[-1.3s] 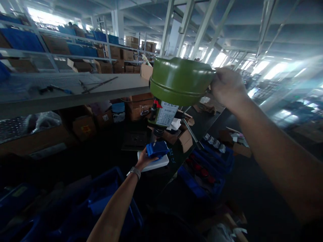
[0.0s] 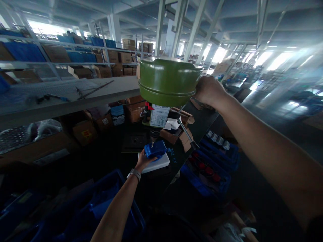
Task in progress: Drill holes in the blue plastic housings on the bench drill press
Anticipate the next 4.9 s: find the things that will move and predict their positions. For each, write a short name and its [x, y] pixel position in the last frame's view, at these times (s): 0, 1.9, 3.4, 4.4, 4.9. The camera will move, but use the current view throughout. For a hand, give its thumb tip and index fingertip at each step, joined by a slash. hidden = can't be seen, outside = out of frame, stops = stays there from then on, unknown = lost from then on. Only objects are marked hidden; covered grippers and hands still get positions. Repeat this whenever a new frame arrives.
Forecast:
right hand: [188, 87]/[191, 92] [191, 89]/[195, 93] [195, 93]/[196, 103] [197, 105]/[201, 117] [196, 114]/[199, 124]

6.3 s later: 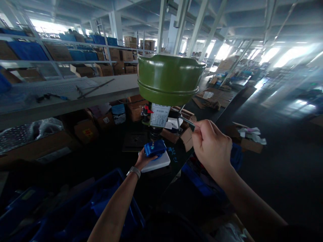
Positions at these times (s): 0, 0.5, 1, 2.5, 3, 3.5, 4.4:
blue plastic housing: [155, 149] [156, 148] [155, 148] [154, 150] [155, 153] [157, 166] [145, 202]
left hand: [157, 157]/[151, 147] [157, 157]/[151, 147] [157, 157]/[151, 147] [155, 159]/[149, 148] [157, 162]/[150, 151] [160, 176]/[150, 165] [120, 205]/[114, 186]
right hand: [197, 129]/[195, 128] [197, 131]/[193, 128] [195, 133]/[192, 130] [210, 101]/[213, 96] [180, 152]/[179, 142] [166, 169]/[162, 157] [144, 176]/[140, 181]

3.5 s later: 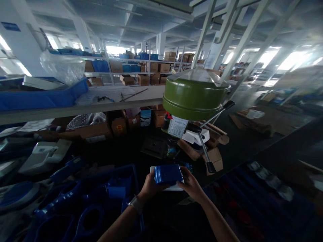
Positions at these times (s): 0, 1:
blue plastic housing: [168, 175] [148, 202]
left hand: [169, 186]/[162, 172] [128, 191]/[127, 176]
right hand: [177, 182]/[176, 168] [152, 177]/[148, 181]

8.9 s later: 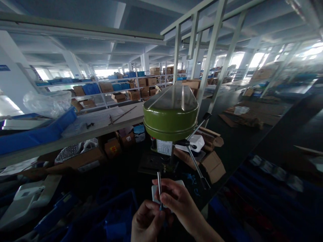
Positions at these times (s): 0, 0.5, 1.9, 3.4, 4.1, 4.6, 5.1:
small black chuck key: [90, 125] [90, 125] [90, 125] [90, 125] [91, 125] [121, 143] [161, 166]
right hand: [161, 196]/[153, 187] [204, 180]/[199, 179] [210, 111]/[208, 122] unknown

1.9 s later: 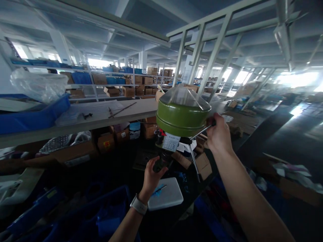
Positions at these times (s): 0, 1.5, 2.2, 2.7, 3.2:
small black chuck key: [87, 116] [87, 116] [89, 115] [122, 137] [160, 162]
left hand: [165, 168]/[159, 158] [140, 161]/[139, 166] [92, 116]/[90, 118] [133, 157]/[126, 158] [163, 166]/[158, 159]

